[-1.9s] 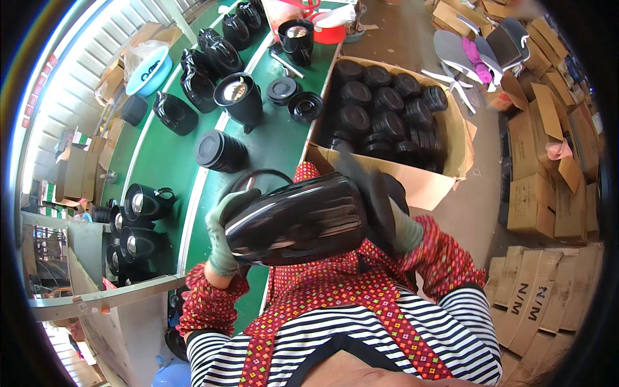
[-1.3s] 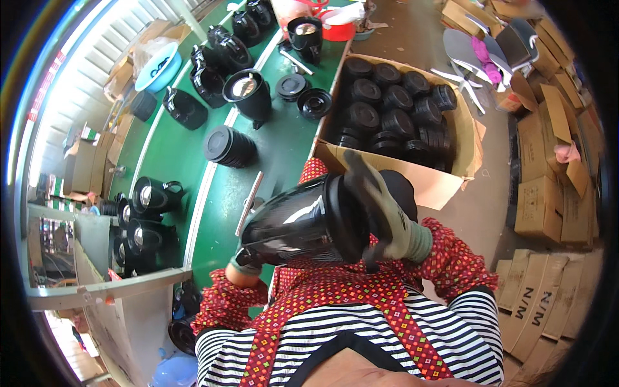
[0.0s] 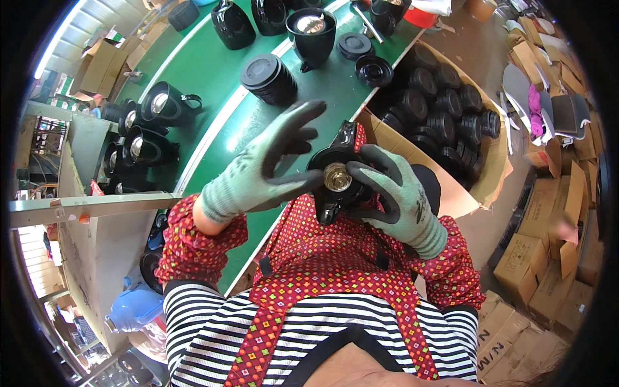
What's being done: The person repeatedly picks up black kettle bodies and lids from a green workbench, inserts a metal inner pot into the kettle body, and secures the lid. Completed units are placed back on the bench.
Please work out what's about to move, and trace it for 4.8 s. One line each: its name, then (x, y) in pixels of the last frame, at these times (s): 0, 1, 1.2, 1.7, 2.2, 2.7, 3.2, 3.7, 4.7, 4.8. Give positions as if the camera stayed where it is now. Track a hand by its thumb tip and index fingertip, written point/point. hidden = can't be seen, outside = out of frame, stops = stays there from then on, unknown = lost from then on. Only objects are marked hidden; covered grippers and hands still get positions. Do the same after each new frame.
glossy black kettle body: (339, 181) (379, 171) (410, 188) (375, 209) (396, 151) (410, 183) stops
metal T-handle wrench: (272, 147) (272, 147) (272, 147) (273, 146) (369, 123) (393, 137) (394, 141) (382, 166) (379, 162) (380, 159)
round black screw-on lid: hidden (436, 182) (464, 165) (379, 179) (390, 154) (372, 150) (411, 171) hidden (373, 180) (375, 178)
left hand: (317, 188)/(321, 112) (352, 204)/(338, 160) (330, 226)/(344, 192) (264, 167)/(264, 137) (352, 135)/(355, 109) (436, 199)/(444, 179) (389, 176)/(409, 183) (407, 149)/(414, 113) (363, 157)/(374, 146) (364, 154)/(375, 143)
right hand: (357, 215)/(350, 166) (429, 199)/(423, 166) (462, 179)/(450, 160) (389, 191)/(386, 167) (381, 131)/(371, 102) (375, 143)/(364, 136) (385, 147)/(378, 146) (383, 144)/(382, 139) (390, 157)/(397, 134) (392, 154)/(397, 128)

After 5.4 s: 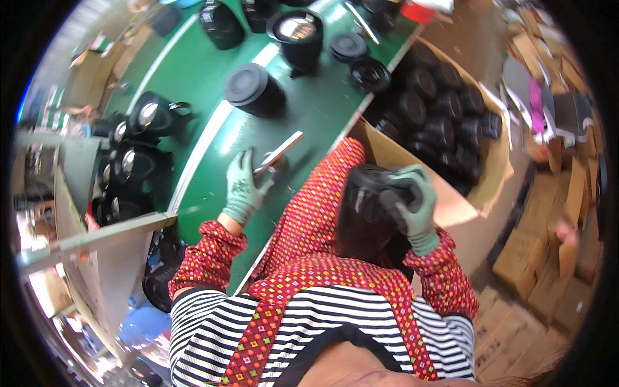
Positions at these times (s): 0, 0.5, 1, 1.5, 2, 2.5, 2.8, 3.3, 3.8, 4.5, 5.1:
glossy black kettle body: (372, 213) (230, 77) (211, 47) stops
glossy black kettle body: (158, 115) (158, 115) (158, 115) (160, 111) (210, 152) (264, 205) (236, 200) (237, 187) (264, 198) (311, 215) (304, 224)
round black screw-on lid: (246, 84) (246, 84) (246, 84) (246, 84) (246, 84) (246, 84) (240, 84) (254, 95) (314, 176) (377, 204) (383, 222)
left hand: (272, 179)/(258, 152) (213, 135)/(225, 119) (222, 53)/(210, 61) (172, 124)/(155, 117) (221, 197)/(211, 186) (255, 207)/(271, 176) (222, 191)/(243, 171) (230, 185)/(247, 167) (262, 186)/(286, 165) (290, 205)/(276, 183) (291, 228)/(303, 209)
right hand: (387, 193)/(396, 175) (367, 96)/(349, 93) (340, 154)/(339, 143) (321, 151)/(320, 137) (214, 140)/(235, 128) (298, 193)/(277, 153) (228, 126)/(232, 97) (240, 115)/(237, 74) (302, 226)/(303, 142) (366, 228)/(372, 165) (385, 271)/(401, 182)

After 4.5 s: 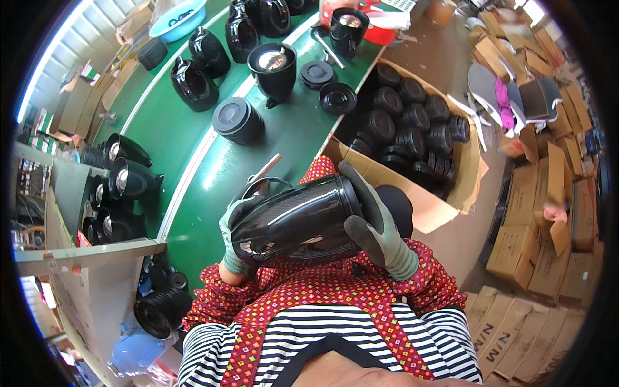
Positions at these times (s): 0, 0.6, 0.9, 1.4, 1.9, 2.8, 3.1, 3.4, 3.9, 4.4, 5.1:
glossy black kettle body: (295, 221) (289, 237) (291, 236) (308, 223) (308, 215) (314, 227) (310, 211) (307, 220) (312, 208) (294, 245) (312, 215)
round black screw-on lid: (354, 203) (362, 218) (351, 227) (373, 207) (362, 195) (368, 214) (371, 202) (371, 222) (376, 202) (339, 255) hidden
left hand: (275, 220)/(260, 200) (278, 242)/(288, 224) (281, 244)/(289, 222) (283, 222)/(280, 199) (268, 214)/(253, 194) (273, 214)/(259, 184) (279, 214)/(276, 186) (281, 211)/(284, 183) (269, 193)/(270, 170) (297, 212)/(319, 197) (287, 194)/(287, 168)
right hand: (345, 219)/(344, 168) (370, 256)/(372, 179) (349, 263)/(355, 186) (372, 213)/(358, 176) (373, 170)/(343, 158) (358, 177)/(329, 188) (372, 206)/(351, 167) (387, 198)/(345, 178) (388, 202)/(358, 162) (346, 306)/(326, 283) (336, 234)/(349, 181)

